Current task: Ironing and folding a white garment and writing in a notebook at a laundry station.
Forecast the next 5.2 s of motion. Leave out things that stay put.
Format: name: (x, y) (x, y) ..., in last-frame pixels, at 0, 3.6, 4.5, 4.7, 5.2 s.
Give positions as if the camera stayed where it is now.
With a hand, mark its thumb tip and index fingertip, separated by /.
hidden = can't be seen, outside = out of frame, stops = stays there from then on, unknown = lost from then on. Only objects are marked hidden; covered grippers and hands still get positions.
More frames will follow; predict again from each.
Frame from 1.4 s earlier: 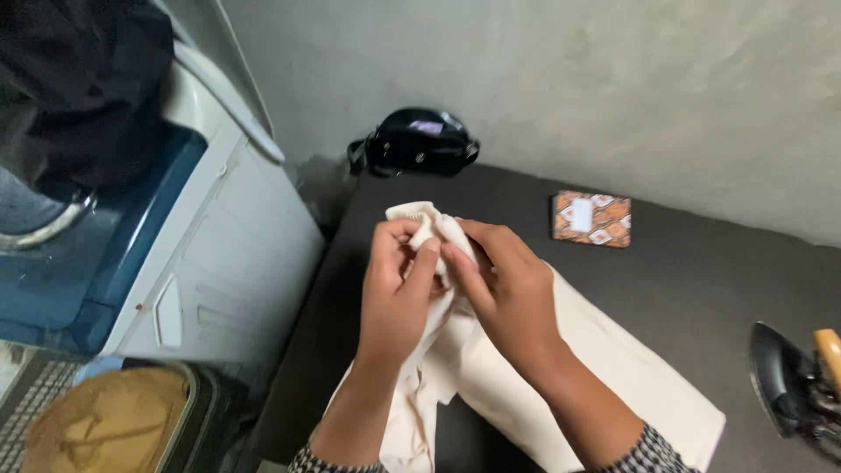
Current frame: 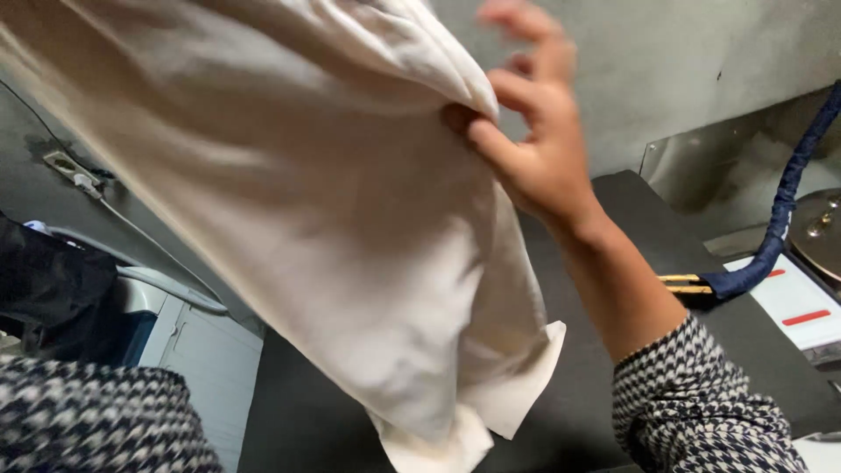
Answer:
white trousers: (328, 210) hidden (431, 295) (445, 315) (446, 326)

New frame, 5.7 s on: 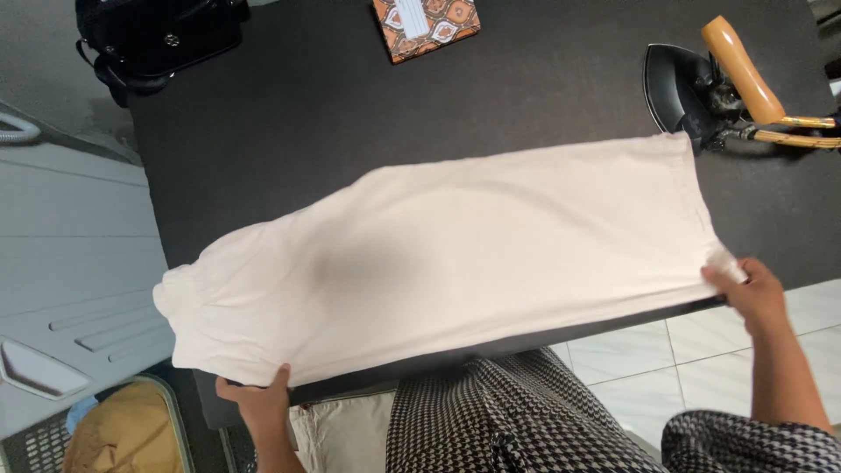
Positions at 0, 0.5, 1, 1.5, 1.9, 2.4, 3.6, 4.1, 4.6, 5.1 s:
white trousers: (453, 256) (450, 269) (460, 274) (463, 274) (464, 280) (461, 276) (421, 253) (407, 258) (425, 244) (423, 247)
left hand: (282, 366)/(215, 377) (349, 197)/(348, 167) (370, 207)/(375, 201) (317, 195)/(310, 178) (238, 278)/(218, 266) (274, 261)/(261, 234) (492, 342)/(500, 329) (542, 270)/(540, 257) (659, 171)/(644, 149) (678, 174)/(688, 148)
right hand: (707, 270)/(725, 270) (621, 155)/(613, 123) (637, 146)/(632, 140) (642, 150)/(637, 142) (500, 175)/(484, 152) (357, 232)/(341, 190) (785, 296)/(811, 291) (736, 281)/(767, 278) (741, 290)/(751, 293) (766, 278)/(801, 264)

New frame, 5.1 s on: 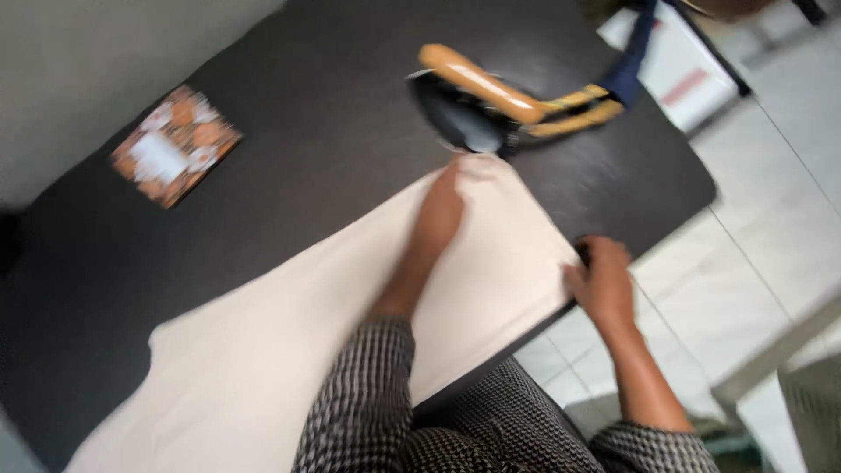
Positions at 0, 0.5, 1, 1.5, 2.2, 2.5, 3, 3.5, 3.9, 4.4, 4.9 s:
white trousers: (302, 348) (326, 404) stops
black steam iron with wooden handle: (470, 105) (473, 117) (383, 267) outside outside outside outside (271, 398) (393, 351) (509, 291) outside
left hand: (458, 204)/(456, 178) (474, 407)/(457, 365) outside outside outside outside outside (183, 425)/(181, 417) (257, 412)/(230, 390) outside outside
right hand: (566, 264)/(586, 240) (429, 138)/(445, 107) (294, 393)/(286, 338) outside outside outside outside (215, 435)/(217, 409) (352, 364)/(364, 323) (468, 305)/(482, 271) outside

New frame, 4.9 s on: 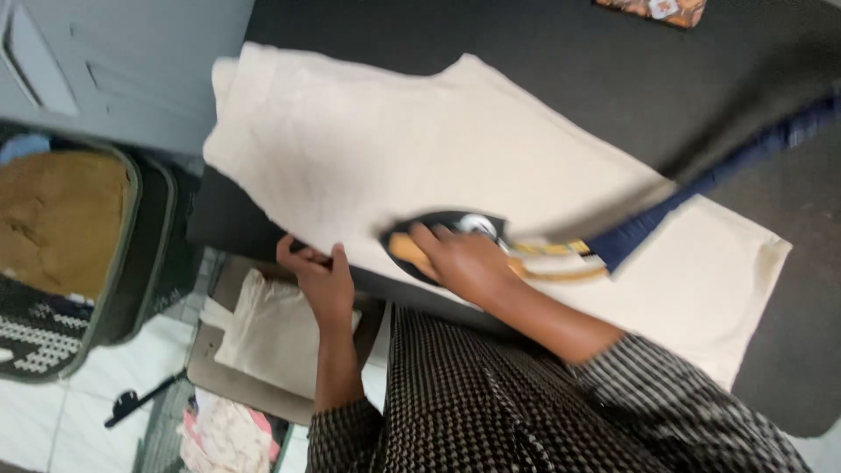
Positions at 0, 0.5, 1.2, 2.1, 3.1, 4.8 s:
white trousers: (486, 197) (486, 197) (486, 197) (498, 291) (444, 271) (452, 263)
black steam iron with wooden handle: (444, 250) (581, 314) (807, 261) hidden outside (598, 258)
left hand: (340, 247)/(293, 234) (333, 247)/(286, 235) (553, 369)/(577, 337) (386, 206)/(398, 199) (422, 226)/(437, 194) (264, 120)/(276, 90)
right hand: (420, 261)/(424, 238) (571, 324)/(582, 294) (825, 240)/outside (705, 390)/(710, 378) (720, 343)/(739, 325) (596, 251)/(631, 236)

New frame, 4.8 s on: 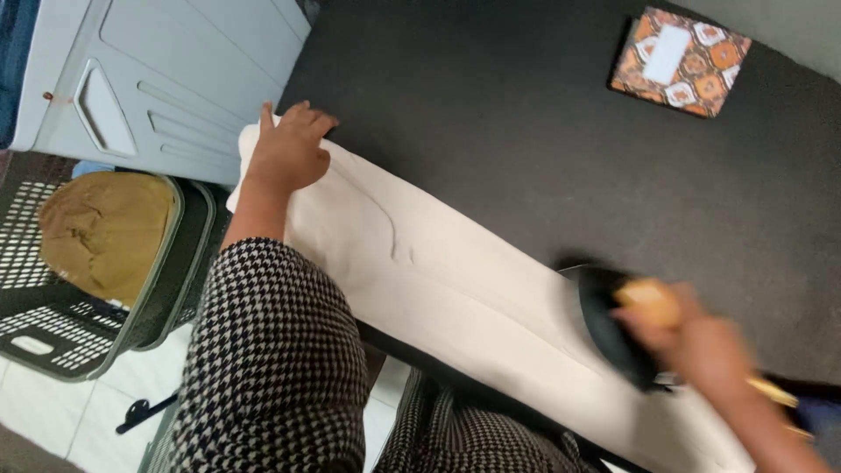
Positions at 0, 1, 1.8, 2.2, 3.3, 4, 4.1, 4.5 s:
white trousers: (480, 302) (480, 302) (480, 302) (480, 302) (480, 287) (465, 277) (463, 271) (474, 277)
black steam iron with wooden handle: (631, 322) (470, 247) (622, 317) outside outside stops
left hand: (321, 143)/(337, 116) (313, 126)/(312, 119) (319, 148)/(320, 141) (333, 131)/(330, 121) (590, 339)/(596, 321) (500, 286)/(493, 253) (512, 301)/(518, 264) (545, 329)/(553, 285)
right hand: (630, 316)/(670, 306) (445, 238)/(479, 217) (611, 305)/(646, 311) outside (677, 425)/(697, 415) (592, 341)/(630, 312) (600, 343)/(645, 320) (663, 390)/(667, 368)

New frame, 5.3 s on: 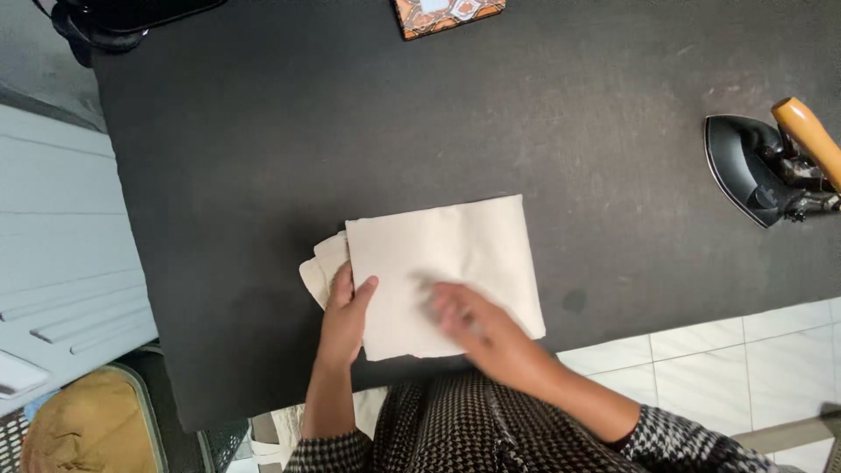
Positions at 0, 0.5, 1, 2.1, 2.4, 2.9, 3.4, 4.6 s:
white trousers: (434, 276) (436, 280) (454, 281) (453, 209) (461, 215) stops
black steam iron with wooden handle: (762, 164) (762, 164) (762, 164) (762, 164) (762, 164) (780, 191) (615, 269) (507, 266)
left hand: (367, 277)/(357, 263) (408, 279)/(389, 243) (486, 219)/(479, 203) (456, 325)/(466, 305) (488, 281)/(468, 245) (424, 288)/(402, 266) (370, 196)/(357, 198) (369, 189)/(363, 188)
right hand: (437, 335)/(424, 290) (479, 238)/(495, 194) (534, 316)/(534, 301) (575, 248)/(538, 235) (504, 232)/(491, 198) (788, 163)/outside (612, 248)/(645, 231) (504, 274)/(519, 251)

